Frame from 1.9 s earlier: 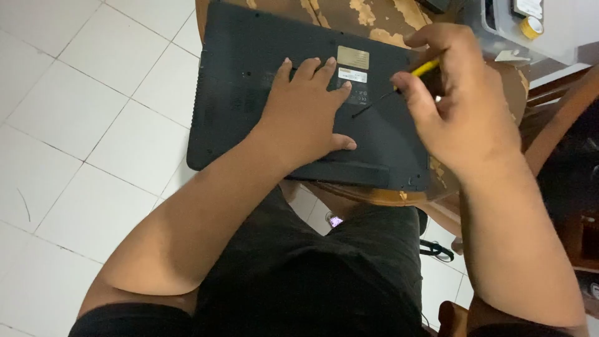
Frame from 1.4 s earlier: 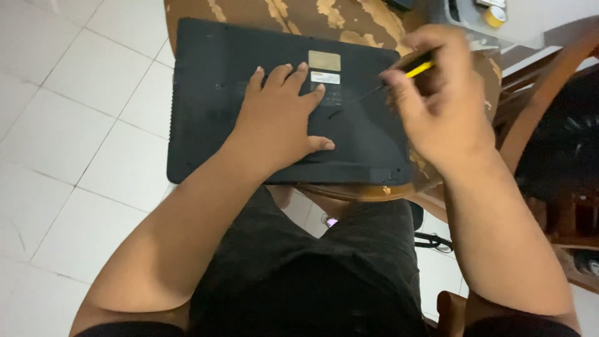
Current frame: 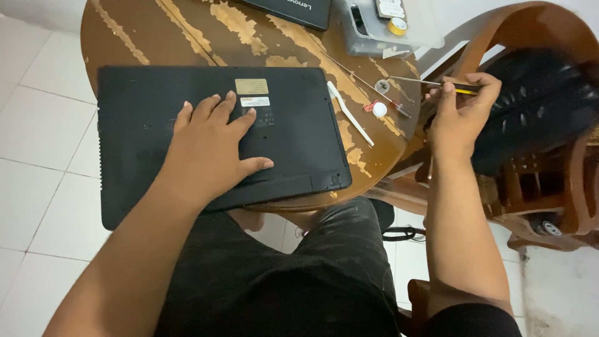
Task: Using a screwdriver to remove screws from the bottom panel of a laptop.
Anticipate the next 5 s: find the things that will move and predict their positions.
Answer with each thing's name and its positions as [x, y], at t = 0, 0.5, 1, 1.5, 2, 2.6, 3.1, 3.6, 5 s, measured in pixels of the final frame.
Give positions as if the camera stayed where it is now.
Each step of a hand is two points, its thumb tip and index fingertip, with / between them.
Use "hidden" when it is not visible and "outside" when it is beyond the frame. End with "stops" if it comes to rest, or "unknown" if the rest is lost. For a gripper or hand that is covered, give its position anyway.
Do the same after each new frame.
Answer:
yellow and black screwdriver: [447, 86] [440, 112] [424, 161] [435, 175] [432, 191] [428, 197] [429, 199] [418, 188] hidden
left hand: [270, 161]/[251, 112] [288, 160]/[278, 118] [330, 192]/[324, 176] [321, 187]/[324, 194] [320, 186]/[321, 199] [319, 181]/[320, 201] [323, 184]/[326, 198] [332, 175]/[334, 182] [312, 170]/[317, 153]
right hand: [452, 83]/[467, 79] [453, 108]/[476, 105] [437, 162]/[461, 149] [450, 179]/[475, 166] [445, 195]/[479, 190] [437, 200]/[472, 200] [438, 201]/[473, 200] [429, 194]/[463, 185] unknown

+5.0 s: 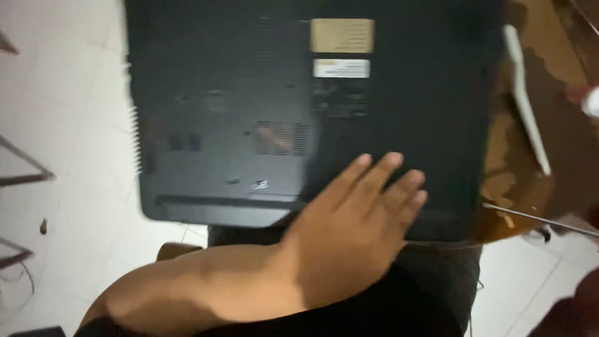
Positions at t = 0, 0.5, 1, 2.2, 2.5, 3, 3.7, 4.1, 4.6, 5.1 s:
yellow and black screwdriver: hidden hidden outside [417, 64] [392, 62] [380, 79] [358, 92] [338, 87] [302, 73] [307, 65]
left hand: [403, 230]/[424, 197] [360, 227]/[376, 189] [344, 251]/[321, 169] [319, 220]/[329, 183] [320, 215]/[328, 183] [319, 226]/[331, 188] [318, 219]/[333, 184] [319, 221]/[332, 184] [318, 220]/[332, 184] [317, 225]/[332, 181]

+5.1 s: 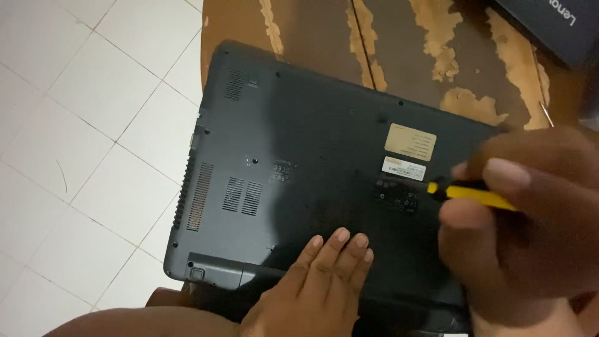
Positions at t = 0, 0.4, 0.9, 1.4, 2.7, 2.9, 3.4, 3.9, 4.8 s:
yellow and black screwdriver: [436, 189] [422, 196] [429, 180] [428, 181] outside outside outside outside outside
left hand: [343, 295]/[371, 256] [342, 296]/[368, 255] [352, 299]/[370, 255] [348, 295]/[369, 253] [343, 316]/[368, 255] [344, 315]/[367, 253] [338, 312]/[362, 248] [343, 314]/[365, 253] outside/[396, 332]
right hand: [477, 197]/[517, 155] [454, 197]/[450, 164] [448, 169]/[455, 146] [438, 181]/[449, 142] outside outside outside outside outside

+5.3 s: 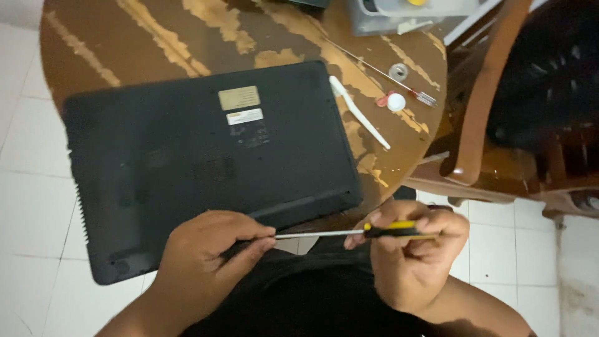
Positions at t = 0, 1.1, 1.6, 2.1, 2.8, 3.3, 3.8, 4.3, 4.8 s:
yellow and black screwdriver: [370, 230] [395, 256] [390, 261] [318, 188] [198, 107] [178, 132] [209, 132] [179, 136] [145, 153]
left hand: [270, 243]/[274, 235] [290, 261]/[294, 251] [293, 257]/[297, 250] [210, 215]/[209, 210] [166, 191]/[155, 156] [179, 193]/[160, 153] [177, 191]/[157, 149] stops
right hand: [386, 235]/[423, 226] [402, 270]/[448, 255] [404, 270]/[447, 265] [336, 192]/[370, 175] [203, 98]/[196, 80] [188, 131]/[170, 78] [203, 124]/[211, 112] [191, 133]/[171, 79] [180, 150]/[133, 105]

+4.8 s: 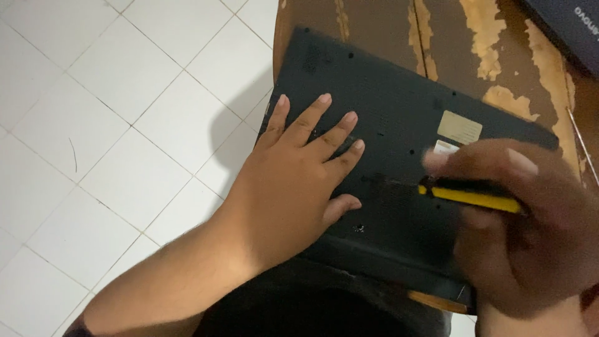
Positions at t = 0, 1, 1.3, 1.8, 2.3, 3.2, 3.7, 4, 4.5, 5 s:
yellow and black screwdriver: [428, 188] [441, 190] [435, 182] outside outside outside outside outside outside outside
left hand: [359, 204]/[363, 147] [361, 202]/[364, 146] [361, 200]/[364, 147] [368, 202]/[372, 145] [361, 191]/[359, 150] [361, 184]/[364, 150] outside outside outside outside
right hand: [473, 213]/[497, 148] [490, 209]/[514, 139] [479, 192]/[476, 145] outside outside outside outside outside outside outside

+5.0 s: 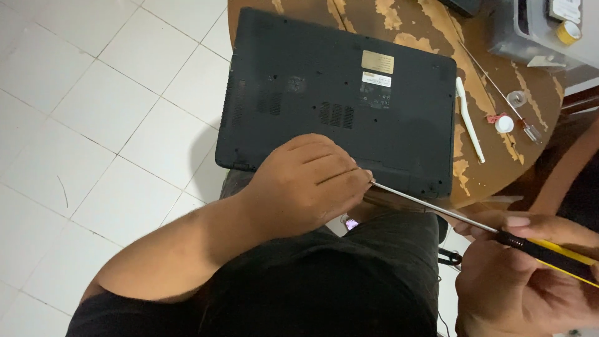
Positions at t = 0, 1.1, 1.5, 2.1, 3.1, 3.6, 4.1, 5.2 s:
yellow and black screwdriver: [502, 236] [388, 108] [376, 106] [368, 105] [358, 116] [350, 119] [388, 143] [348, 115]
left hand: [369, 176]/[365, 185] [310, 117]/[308, 84] [309, 113]/[305, 87] [309, 114]/[306, 86] [307, 112]/[305, 80] [314, 133]/[341, 123] [331, 138]/[341, 135] [322, 147]/[349, 120]
right hand: [512, 248]/[526, 224] [406, 109]/[427, 77] [392, 103]/[403, 67] [385, 109]/[393, 65] [368, 126]/[383, 82] [396, 118]/[374, 90] [412, 155]/[415, 111] [367, 108]/[354, 87]

